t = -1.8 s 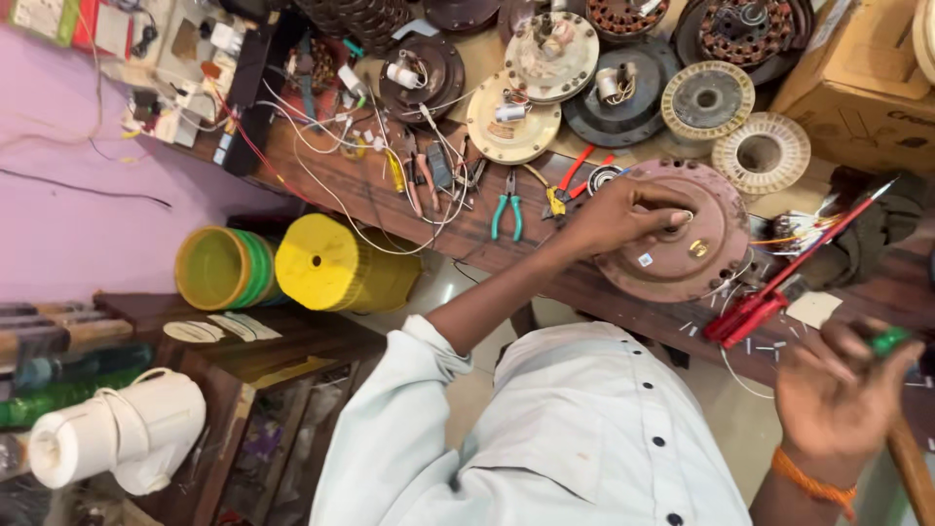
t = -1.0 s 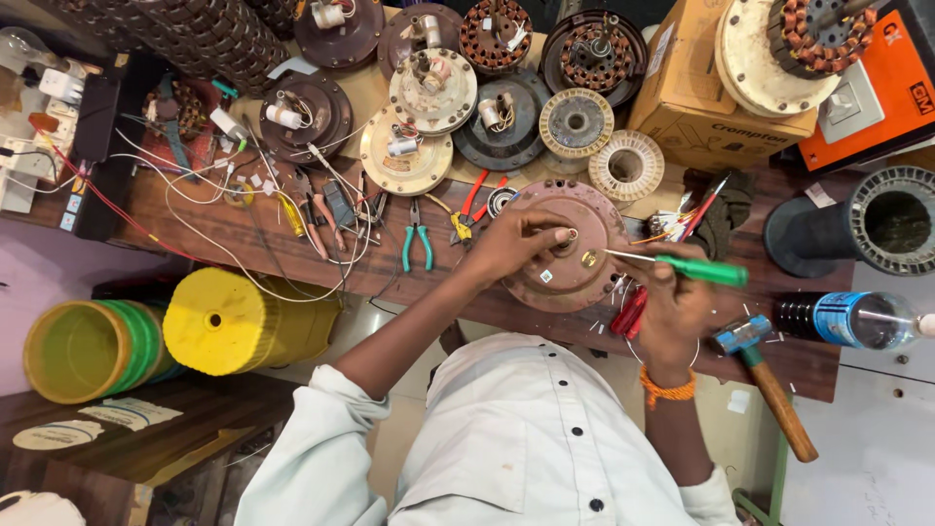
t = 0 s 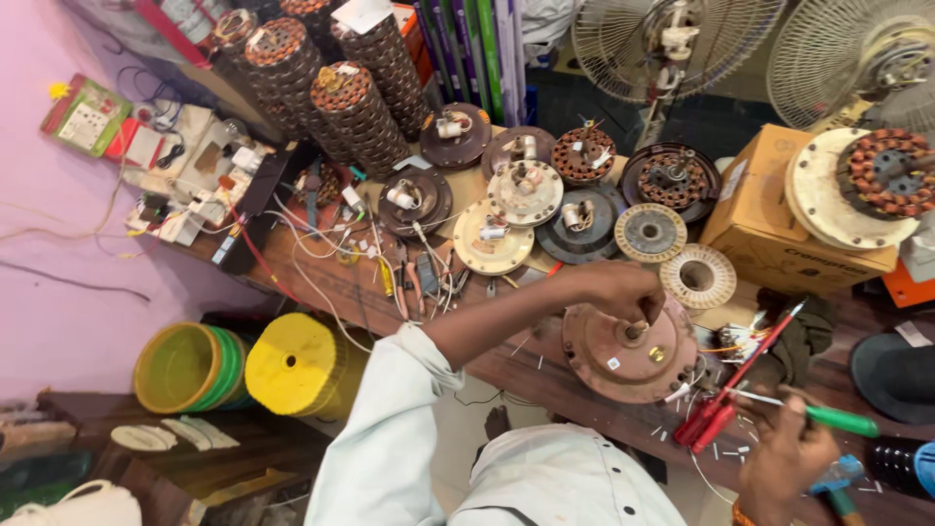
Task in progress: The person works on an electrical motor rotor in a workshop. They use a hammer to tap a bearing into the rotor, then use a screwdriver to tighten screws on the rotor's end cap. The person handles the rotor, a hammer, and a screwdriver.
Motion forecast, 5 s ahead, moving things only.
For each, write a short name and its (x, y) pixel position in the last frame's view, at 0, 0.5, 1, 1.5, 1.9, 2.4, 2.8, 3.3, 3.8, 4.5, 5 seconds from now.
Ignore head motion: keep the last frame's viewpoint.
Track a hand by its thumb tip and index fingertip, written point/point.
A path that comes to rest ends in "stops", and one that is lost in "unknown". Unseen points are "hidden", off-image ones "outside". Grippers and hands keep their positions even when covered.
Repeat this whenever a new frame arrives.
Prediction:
green-handled screwdriver: (815, 413) (896, 448) (917, 446) outside (811, 400) (824, 429) (804, 417) (810, 415) (771, 417) (726, 390) (759, 384)
left hand: (636, 324)/(647, 321) (639, 334)/(657, 337) (638, 334)/(652, 323) (646, 323)/(688, 291) (643, 318)/(683, 283) (642, 328)/(636, 310) (653, 327)/(640, 313) (652, 331)/(634, 315) (625, 335)/(632, 319) (614, 371)/(633, 324) (638, 360)/(642, 339)
right hand: (796, 398)/(780, 396) (876, 437)/(851, 429) (895, 434)/(866, 425) (923, 437)/(879, 422) (802, 395)/(785, 383) (802, 419)/(792, 403) (793, 413)/(776, 402) (790, 405)/(783, 394) (756, 408)/(747, 401) (704, 385)/(698, 376) (738, 378)/(730, 373)

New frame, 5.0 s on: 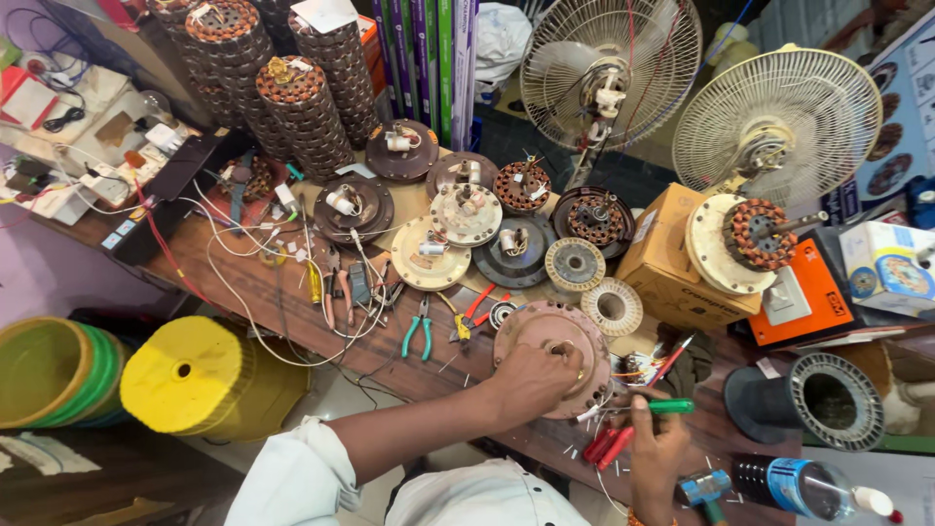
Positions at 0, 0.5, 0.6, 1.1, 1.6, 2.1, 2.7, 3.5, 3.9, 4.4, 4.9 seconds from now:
green-handled screwdriver: (654, 406) (677, 425) (654, 427) hidden hidden hidden hidden hidden hidden hidden hidden
left hand: (556, 381)/(561, 362) (543, 378)/(562, 351) (537, 380)/(551, 349) (488, 380)/(498, 381) (465, 391)/(474, 396) (449, 376)/(480, 392) (555, 376)/(559, 353) (550, 392)/(559, 359) (551, 371)/(561, 354) (546, 348)/(554, 341) (542, 354)/(556, 364)
right hand: (638, 400)/(632, 395) (658, 417)/(656, 414) (636, 417)/(633, 415) (597, 399)/(606, 390) (580, 357)/(577, 347) (580, 361)/(576, 356) (664, 418)/(656, 409) (721, 461)/(716, 456) (789, 500)/(764, 490) (776, 505)/(747, 494) outside/(751, 522)

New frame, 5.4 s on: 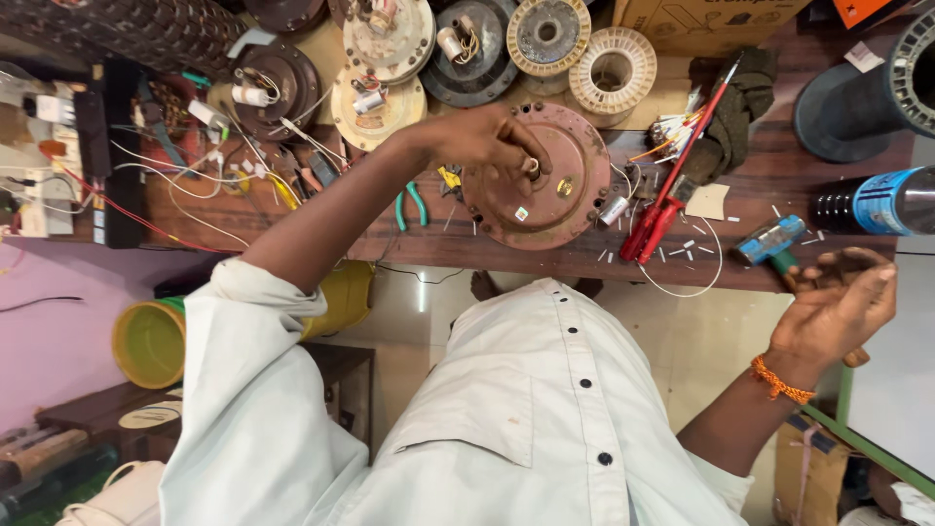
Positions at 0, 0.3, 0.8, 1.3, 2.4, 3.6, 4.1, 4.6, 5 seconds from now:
reddish-brown fan motor rotor with shaft: (538, 175) (537, 177) (539, 177) (542, 172) (563, 167) (538, 178) (529, 184) (524, 187) (524, 191)
blue-headed hammer with wooden handle: (798, 282) (798, 282) (798, 282) (798, 282) (798, 282) (790, 291) (689, 185) (707, 184) (675, 173)
left hand: (520, 169)/(541, 169) (533, 176)/(549, 168) (540, 167)/(550, 170) (517, 173)/(520, 171) (569, 246)/(551, 122) (551, 242)/(524, 110) (540, 249)/(505, 115) (547, 261)/(500, 124) (549, 263)/(493, 127)
right hand: (889, 274)/(843, 266) (880, 265)/(835, 259) (895, 263)/(846, 251) (700, 185)/(679, 180) (642, 138)/(622, 135) (767, 261)/(806, 218) (660, 182)/(730, 88) (682, 162)/(780, 86) (654, 172)/(728, 74)

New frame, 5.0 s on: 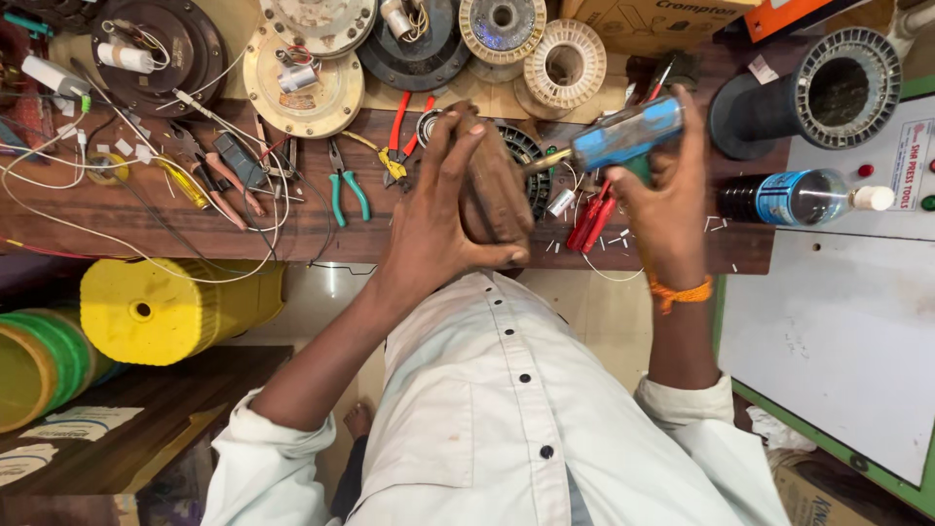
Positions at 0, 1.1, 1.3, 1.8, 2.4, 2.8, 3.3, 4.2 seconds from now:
reddish-brown fan motor rotor with shaft: (494, 190) (484, 177) (504, 161) (520, 155) (523, 156) (529, 155) (529, 155) (533, 168)
blue-headed hammer with wooden handle: (637, 175) (680, 232) (676, 228) (631, 255) stops
left hand: (520, 263)/(467, 123) (460, 265)/(400, 171) (485, 243)/(427, 157) (478, 204)/(427, 134) (482, 220)/(429, 141) (498, 226)/(451, 147) (442, 187)/(451, 148) (506, 255)/(449, 190)
right hand: (610, 170)/(683, 83) (682, 190)/(735, 177) (719, 167)/(741, 148) (595, 147)/(594, 91) (582, 124)/(571, 74) (553, 107)/(541, 80) (573, 123)/(576, 88) (544, 107)/(540, 82)

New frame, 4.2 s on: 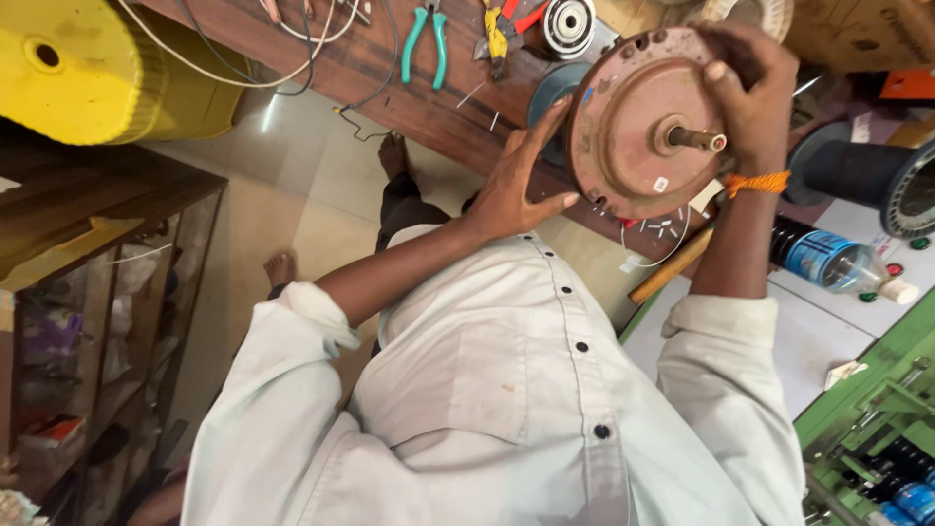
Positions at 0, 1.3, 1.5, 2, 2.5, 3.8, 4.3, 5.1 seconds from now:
reddish-brown fan motor rotor with shaft: (653, 124) (649, 111) (648, 107) (650, 108) (647, 108) (642, 108) (640, 109) (637, 117)
blue-headed hammer with wooden handle: (687, 254) (687, 254) (687, 254) (687, 254) (687, 254) (714, 230) (802, 195) (789, 170)
left hand: (575, 202)/(555, 103) (575, 171)/(562, 65) (572, 162)/(567, 51) (586, 109)/(554, 24) (622, 112)/(594, 13) (604, 109)/(583, 15) (601, 111)/(582, 16) (592, 110)/(572, 26)
right hand: (715, 64)/(712, 29) (691, 83)/(700, 48) (691, 84)/(703, 49) (694, 81)/(702, 48) (701, 85)/(706, 54) (711, 204)/(735, 209) (793, 189)/(775, 185) (750, 155)/(765, 138)

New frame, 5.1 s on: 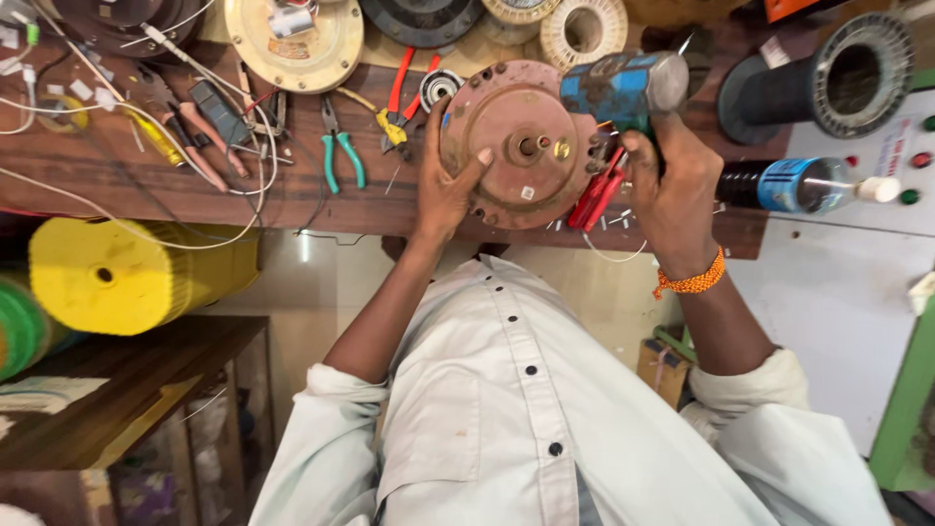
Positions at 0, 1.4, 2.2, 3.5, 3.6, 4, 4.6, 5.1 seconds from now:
reddish-brown fan motor rotor with shaft: (519, 145) (551, 149) (533, 148) (497, 144) stops
blue-headed hammer with wooden handle: (640, 139) (679, 224) stops
left hand: (489, 153)/(445, 98) (501, 167)/(506, 130) (451, 88)/(450, 71) (372, 122)/(390, 102) (350, 142)/(370, 122) (351, 216)/(382, 197) (385, 230)/(386, 178) (497, 246)/(493, 219)
right hand: (617, 137)/(625, 117) (584, 163)/(587, 147) (660, 192)/(658, 183) (588, 131)/(587, 109) (575, 136)/(581, 115) (599, 125)/(599, 119) (501, 223)/(502, 210) (506, 215)/(518, 199)

